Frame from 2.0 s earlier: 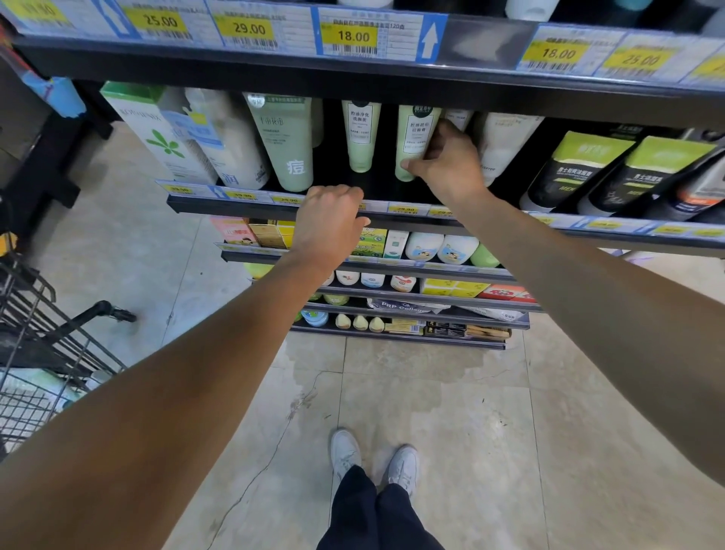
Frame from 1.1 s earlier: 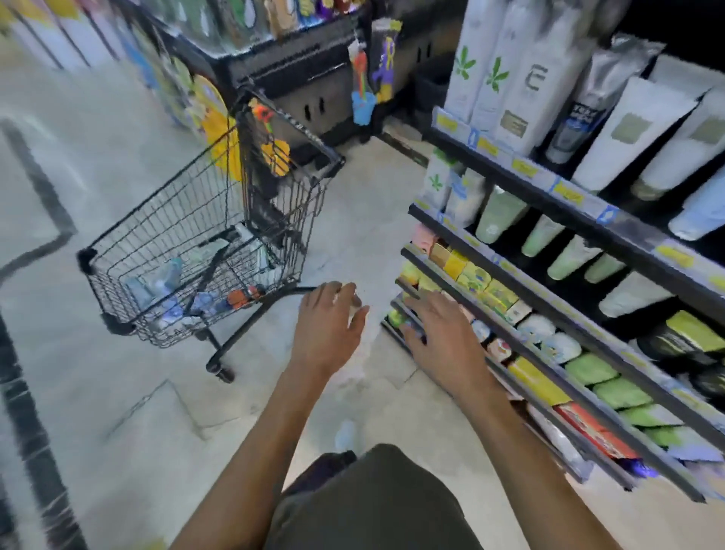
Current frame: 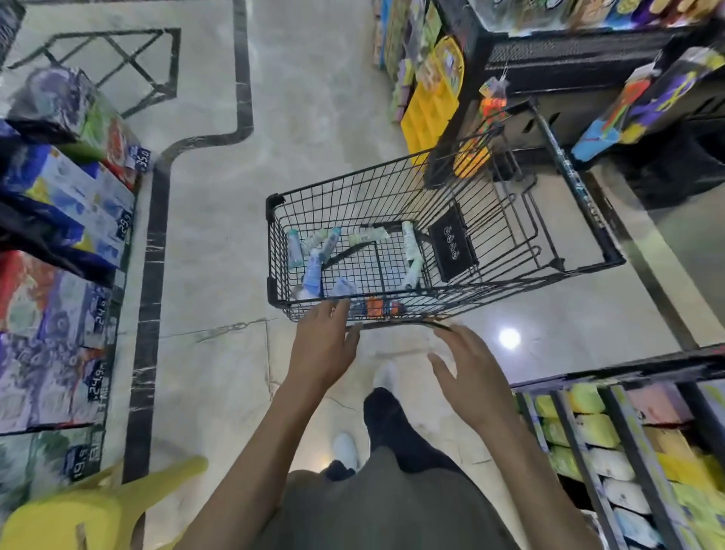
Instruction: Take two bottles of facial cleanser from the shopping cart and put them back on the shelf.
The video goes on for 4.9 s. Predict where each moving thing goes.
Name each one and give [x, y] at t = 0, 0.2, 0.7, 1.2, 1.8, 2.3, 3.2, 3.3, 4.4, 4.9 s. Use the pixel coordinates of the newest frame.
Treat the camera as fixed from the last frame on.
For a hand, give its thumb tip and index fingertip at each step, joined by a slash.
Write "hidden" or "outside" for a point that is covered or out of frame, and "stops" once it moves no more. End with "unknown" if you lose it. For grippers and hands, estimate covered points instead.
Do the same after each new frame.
white cleanser tube with gold cap: [304, 296] [304, 296] [304, 296] [304, 296] [311, 305] [318, 270] [351, 148] [359, 146] [636, 496] outside
pale blue L'Oreal tube with black cap: [341, 289] [341, 289] [341, 289] [341, 289] [340, 288] [351, 248] [435, 158] [449, 170] outside outside
left hand: [357, 324]/[348, 305] [359, 291]/[350, 278] [328, 253]/[317, 247] [311, 278]/[306, 280] [320, 299]/[307, 307] [320, 264]/[320, 270] [343, 164]/[341, 152] [349, 163]/[351, 151] [671, 469]/[662, 465] outside
right hand: [435, 354]/[437, 332] [424, 299]/[426, 283] [371, 225]/[371, 216] [340, 272]/[349, 274] [330, 287]/[346, 290] [344, 245]/[355, 249] [423, 155]/[441, 153] [437, 166]/[458, 168] outside outside

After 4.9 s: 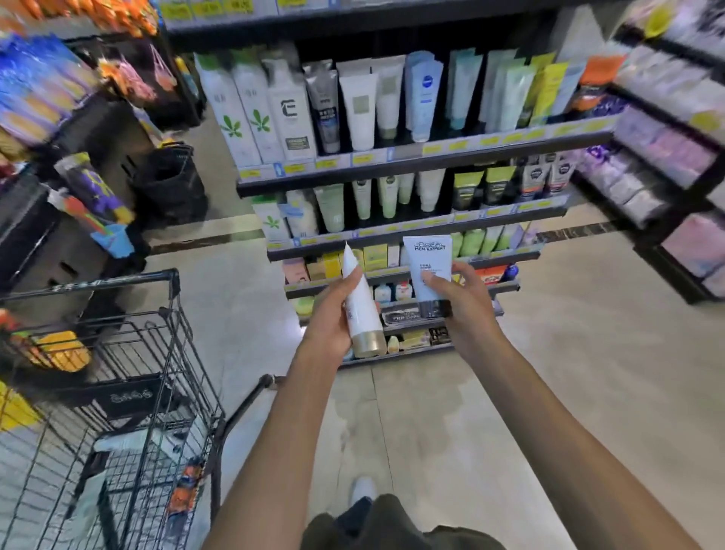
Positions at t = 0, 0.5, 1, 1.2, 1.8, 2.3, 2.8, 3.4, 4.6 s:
white cleanser tube with gold cap: [361, 304] [389, 256] [436, 229] [468, 217] [481, 189] [428, 138] [410, 92] [400, 93] [405, 104]
pale blue L'Oreal tube with black cap: [431, 274] [462, 234] [510, 213] [540, 199] [552, 178] [499, 150] [494, 139] [492, 143] [528, 151]
left hand: [365, 273]/[363, 284] [383, 228]/[402, 234] [447, 205]/[443, 209] [477, 195]/[472, 195] [495, 184]/[479, 176] [452, 140]/[425, 129] [432, 98]/[398, 83] [419, 100]/[392, 87] [441, 135]/[422, 123]
right hand: [420, 279]/[436, 270] [452, 234]/[468, 231] [500, 214]/[514, 211] [532, 203]/[541, 199] [543, 182]/[544, 178] [493, 152]/[496, 146] [489, 144]/[489, 138] [486, 146]/[487, 142] [522, 156]/[525, 152]

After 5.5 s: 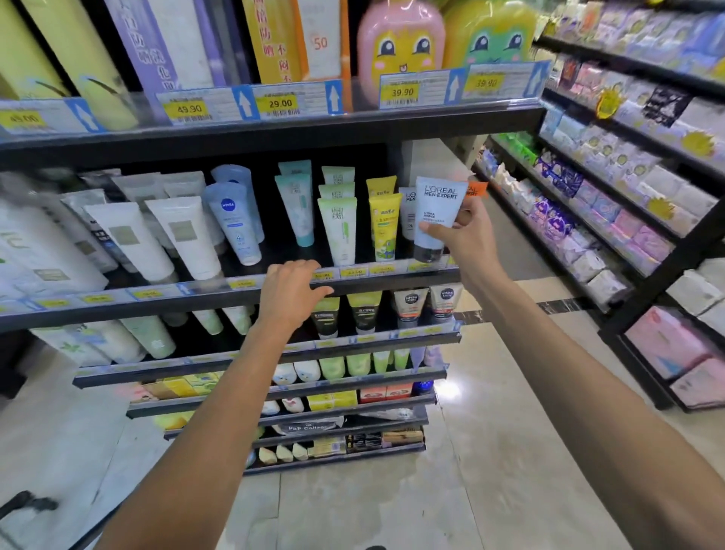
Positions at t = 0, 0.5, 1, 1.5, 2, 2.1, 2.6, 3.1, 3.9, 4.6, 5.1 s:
pale blue L'Oreal tube with black cap: [436, 217] [424, 227] stops
left hand: [332, 287]/[316, 270] [332, 285]/[315, 270] [331, 286]/[316, 271] [327, 289]/[314, 264] [217, 391]/[197, 370] [160, 434]/[142, 416] outside outside outside outside outside
right hand: [420, 227]/[447, 207] [412, 242]/[431, 213] [411, 243]/[431, 214] [433, 242]/[452, 217] [277, 370]/[276, 335] [220, 408]/[222, 370] outside outside outside outside outside

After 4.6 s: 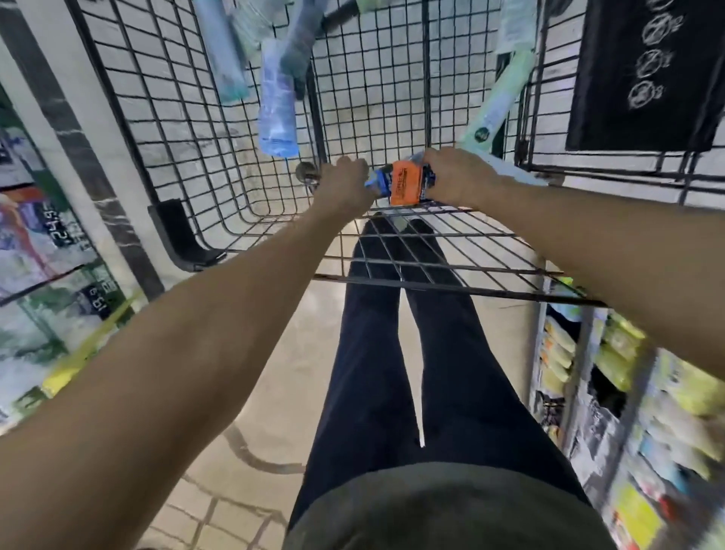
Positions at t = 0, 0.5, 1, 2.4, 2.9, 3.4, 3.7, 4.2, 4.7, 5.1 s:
silver and blue men's cleanser tube: [375, 180] [388, 180] [410, 80] hidden outside outside outside hidden hidden hidden
orange L'Oreal tube: [410, 183] [424, 177] [560, 74] outside outside outside outside outside outside outside
left hand: [375, 190]/[364, 176] [380, 194]/[371, 182] [414, 169]/[397, 110] unknown
right hand: [420, 195]/[417, 166] [435, 200]/[442, 185] [550, 87]/[564, 60] unknown

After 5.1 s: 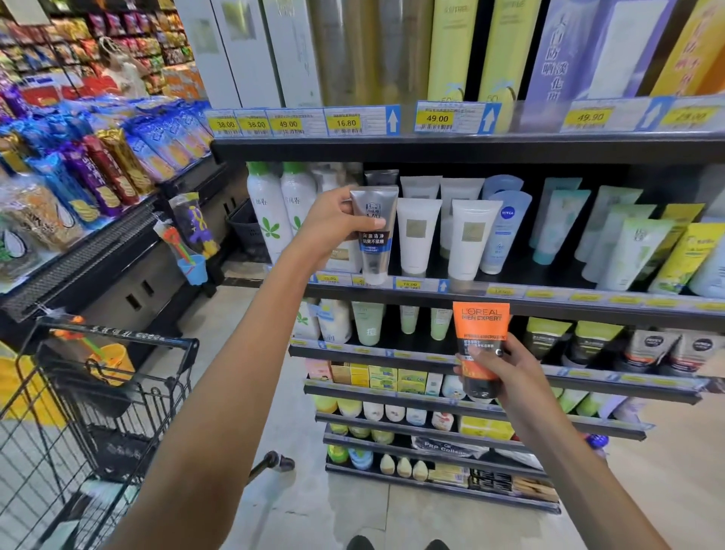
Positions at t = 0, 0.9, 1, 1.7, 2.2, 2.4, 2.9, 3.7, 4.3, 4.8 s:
orange L'Oreal tube: [480, 347] [489, 356] [489, 358] [494, 364] [501, 365] [517, 355] [644, 387] outside outside outside
left hand: [381, 229]/[374, 205] [383, 217]/[384, 193] [381, 218]/[384, 195] [376, 212]/[379, 203] [379, 210]/[385, 185] [388, 219]/[381, 195] [483, 328]/[459, 300] [710, 362]/[650, 326] [652, 299]/[603, 295] [633, 304]/[599, 299]
right hand: [471, 349]/[473, 329] [479, 359]/[482, 342] [478, 360]/[482, 343] [485, 365]/[487, 349] [490, 366]/[494, 349] [503, 357]/[508, 339] [617, 383]/[618, 361] outside outside outside

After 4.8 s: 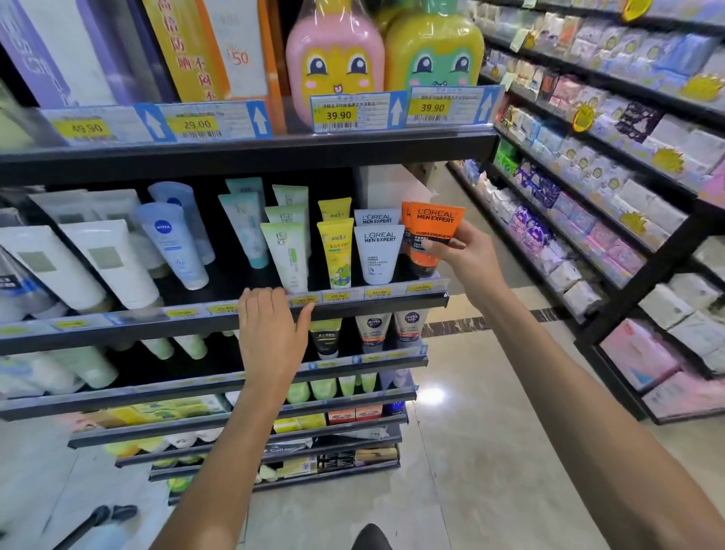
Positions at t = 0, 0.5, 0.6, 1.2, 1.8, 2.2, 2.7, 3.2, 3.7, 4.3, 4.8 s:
left hand: [306, 304]/[280, 303] [305, 304]/[277, 300] [306, 304]/[278, 300] [302, 318]/[275, 295] outside/[175, 533] outside unknown
right hand: [425, 246]/[428, 225] [420, 260]/[428, 237] [419, 261]/[427, 239] [438, 279]/[455, 256] [296, 528]/[290, 477] outside outside outside outside outside outside

